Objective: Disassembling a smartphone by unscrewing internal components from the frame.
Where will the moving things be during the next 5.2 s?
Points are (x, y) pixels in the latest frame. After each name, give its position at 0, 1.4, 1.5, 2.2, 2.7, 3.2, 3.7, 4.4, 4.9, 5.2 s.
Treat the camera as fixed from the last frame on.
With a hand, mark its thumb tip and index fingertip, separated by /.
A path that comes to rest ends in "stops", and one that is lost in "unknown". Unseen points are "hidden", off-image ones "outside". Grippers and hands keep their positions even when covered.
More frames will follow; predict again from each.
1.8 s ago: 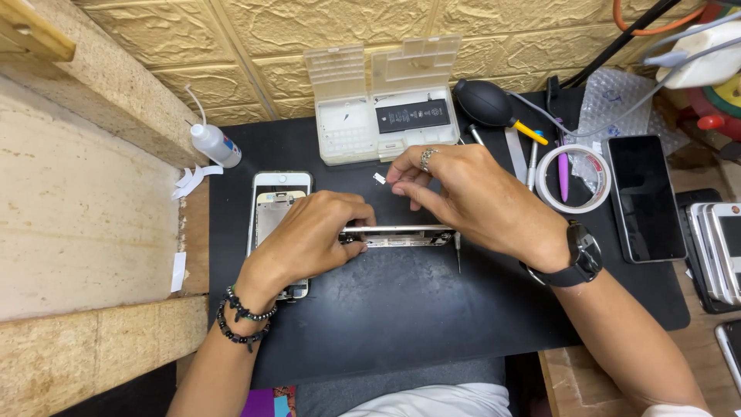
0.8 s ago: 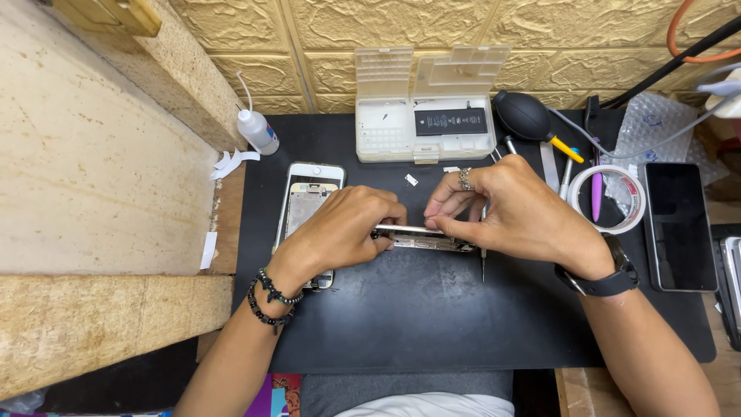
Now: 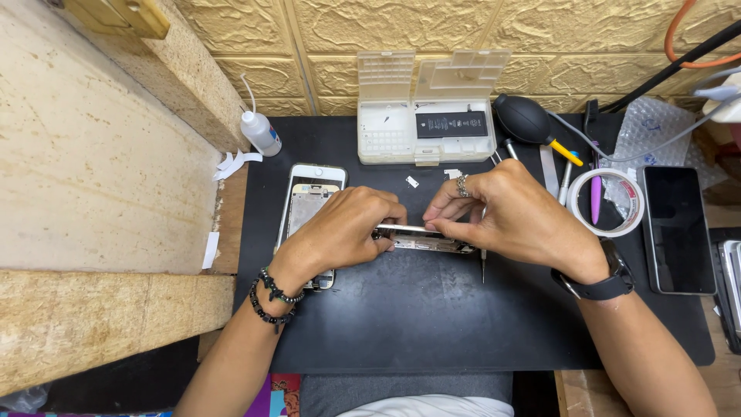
opened smartphone frame: (423, 239) (420, 237) (421, 236) (404, 240) (406, 243) (408, 236) stops
left hand: (387, 245)/(391, 235) (391, 248)/(395, 233) (391, 246)/(390, 235) (373, 250)/(380, 238) (372, 252)/(384, 237) (378, 245)/(402, 209) (379, 235)/(402, 209) (382, 234)/(404, 208) stops
right hand: (429, 227)/(427, 226) (431, 220)/(427, 219) (428, 211)/(428, 205) (460, 213)/(450, 210) (456, 213)/(446, 211) (424, 210)/(411, 197) (425, 211)/(412, 204) (428, 211)/(409, 200) (423, 202)/(406, 199) (419, 205)/(407, 203)

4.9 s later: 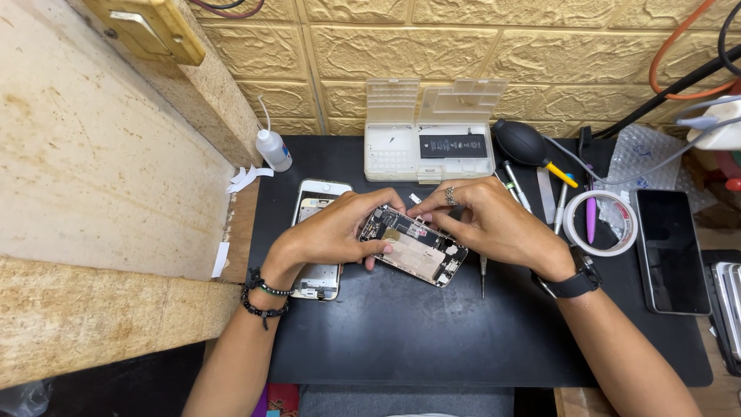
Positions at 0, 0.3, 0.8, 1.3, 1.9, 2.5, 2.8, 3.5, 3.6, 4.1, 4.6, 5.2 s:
opened smartphone frame: (412, 246) (412, 246) (408, 247) (405, 248) (406, 250) (406, 247) (395, 247) (400, 254) (401, 259) (403, 264) stops
red-capped precision screwdriver: (483, 263) (483, 263) (483, 263) (483, 263) (483, 263) (483, 263) (483, 263) (483, 263) (483, 263) (483, 263) (483, 263) (511, 217)
SIM card tray: hidden hidden (425, 200) (389, 137) stops
left hand: (386, 249)/(404, 222) (388, 250)/(406, 222) (387, 251)/(393, 221) (379, 251)/(379, 223) (382, 250)/(383, 224) (388, 232)/(399, 223) (389, 219)/(392, 193) (390, 213)/(407, 197) (392, 218)/(406, 203) (390, 224)/(396, 208) (372, 181)/(373, 181) (350, 158)/(352, 159)
right hand: (425, 216)/(409, 213) (421, 218)/(410, 216) (434, 197)/(423, 189) (398, 129)/(392, 124) (401, 131)/(394, 128) (477, 184)/(469, 174) (478, 214)/(473, 204) (466, 226)/(462, 220) (469, 224)/(464, 219) (478, 218)/(475, 215) (490, 236)/(503, 202) (511, 199)/(526, 168)

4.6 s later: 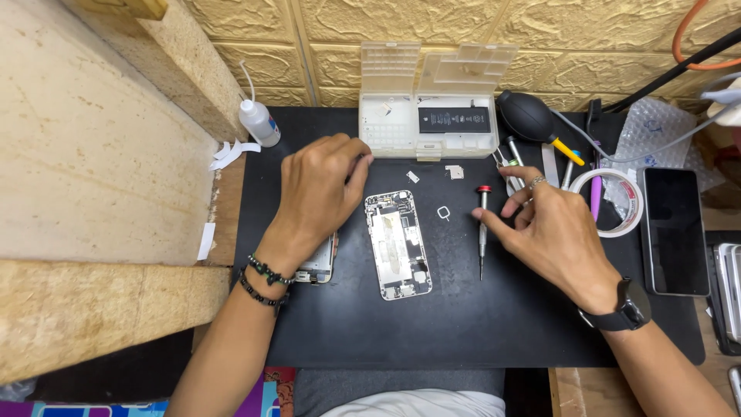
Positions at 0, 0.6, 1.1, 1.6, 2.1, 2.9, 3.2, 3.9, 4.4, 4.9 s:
red-capped precision screwdriver: (483, 231) (515, 190) (502, 188) (500, 182) (498, 182) (512, 172) (509, 170) (494, 166) stops
left hand: (366, 156)/(367, 156) (342, 130)/(344, 132) (346, 130)/(350, 131) (352, 131)/(355, 137) (346, 127)/(349, 136) (342, 124)/(337, 144) (340, 122)/(336, 140) (337, 122)/(333, 142) (354, 167)/(356, 166) (376, 214)/(363, 188)
right hand: (490, 216)/(505, 179) (514, 177)/(533, 143) (493, 184)/(520, 163) (493, 186)/(525, 169) (496, 187)/(532, 170) (502, 182)/(546, 161) (499, 183)/(545, 160) (490, 183)/(526, 156) (495, 181)/(529, 158) (492, 185)/(526, 167)

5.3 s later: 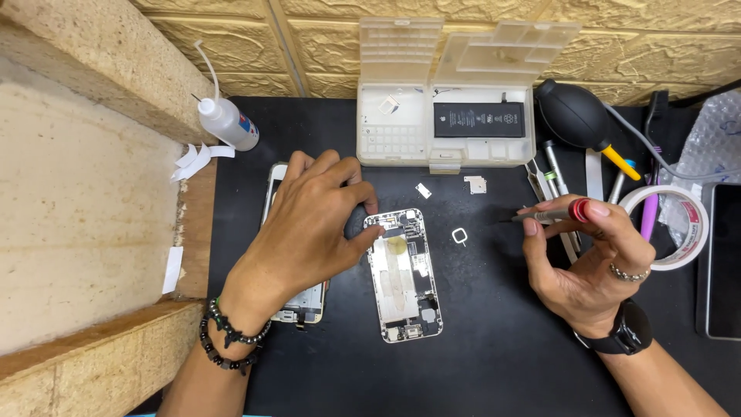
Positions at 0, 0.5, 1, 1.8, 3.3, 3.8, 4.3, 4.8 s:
red-capped precision screwdriver: (546, 215) (583, 210) (533, 192) (513, 201) (485, 260) (440, 191) (421, 202) (420, 204)
left hand: (384, 234)/(370, 217) (381, 233)/(365, 217) (381, 234)/(363, 217) (379, 304)/(374, 216) (387, 268)/(372, 220) (359, 227)/(362, 225) (369, 246)/(364, 224) (371, 248)/(364, 226)
right hand: (535, 216)/(596, 214) (557, 212)/(643, 209) (508, 198)/(585, 178) (496, 205)/(552, 200) (465, 264)/(523, 244) (425, 203)/(476, 164) (410, 211)/(452, 181) (404, 216)/(448, 186)

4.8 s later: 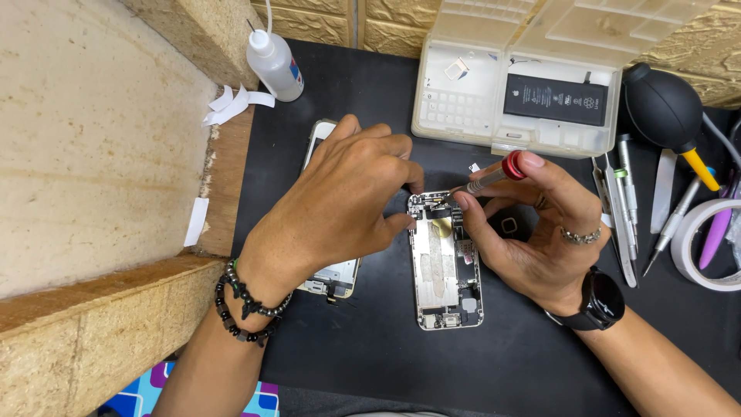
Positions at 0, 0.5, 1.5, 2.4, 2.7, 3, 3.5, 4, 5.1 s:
red-capped precision screwdriver: (485, 181) (474, 193) (482, 192) (481, 188) (476, 194) (474, 198) (479, 189) (504, 175) (477, 141)
left hand: (412, 223)/(408, 199) (412, 226)/(408, 199) (412, 225)/(409, 202) (374, 159)/(400, 169) (374, 163)/(397, 177) (381, 177)/(404, 178) (376, 171)/(404, 176) (374, 167)/(404, 177) (374, 186)/(378, 195)
right hand: (459, 193)/(531, 163) (451, 205)/(504, 184) (454, 204)/(524, 180) (469, 198)/(519, 172) (451, 207)/(518, 181) (456, 206)/(516, 189) (464, 201)/(524, 176) (475, 184)/(551, 156) (453, 154)/(536, 117)

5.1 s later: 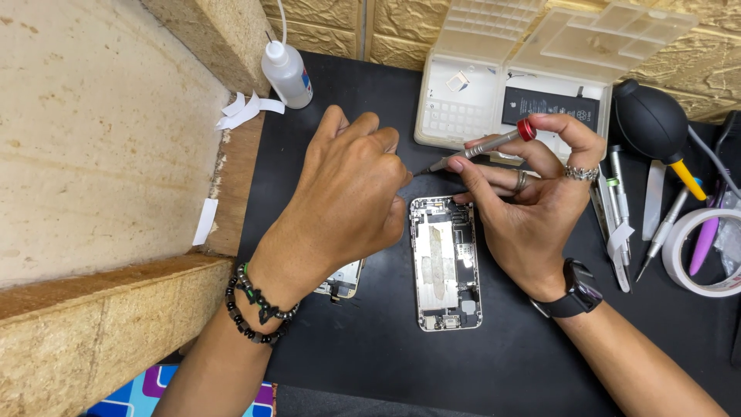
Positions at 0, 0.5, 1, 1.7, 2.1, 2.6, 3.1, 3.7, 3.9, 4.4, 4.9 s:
red-capped precision screwdriver: (478, 151) (501, 150) (491, 188) (477, 193) (475, 195) (459, 208) (466, 199) (464, 194) (459, 199) (469, 187) (471, 187)
left hand: (379, 192)/(383, 202) (379, 191)/(388, 196) (386, 191)/(406, 191) (383, 202)/(393, 216) (383, 203)/(396, 215) (382, 201)/(396, 215) (383, 202)/(392, 216) (381, 201)/(404, 210) stops
right hand: (456, 163)/(533, 129) (477, 163)/(567, 132) (466, 201)/(546, 169) (455, 209)/(525, 174) (452, 214)/(522, 177) (434, 224)/(491, 205) (459, 209)/(502, 182) (449, 210)/(504, 178) (435, 219)/(496, 185) (452, 205)/(509, 169) (452, 205)/(511, 171)

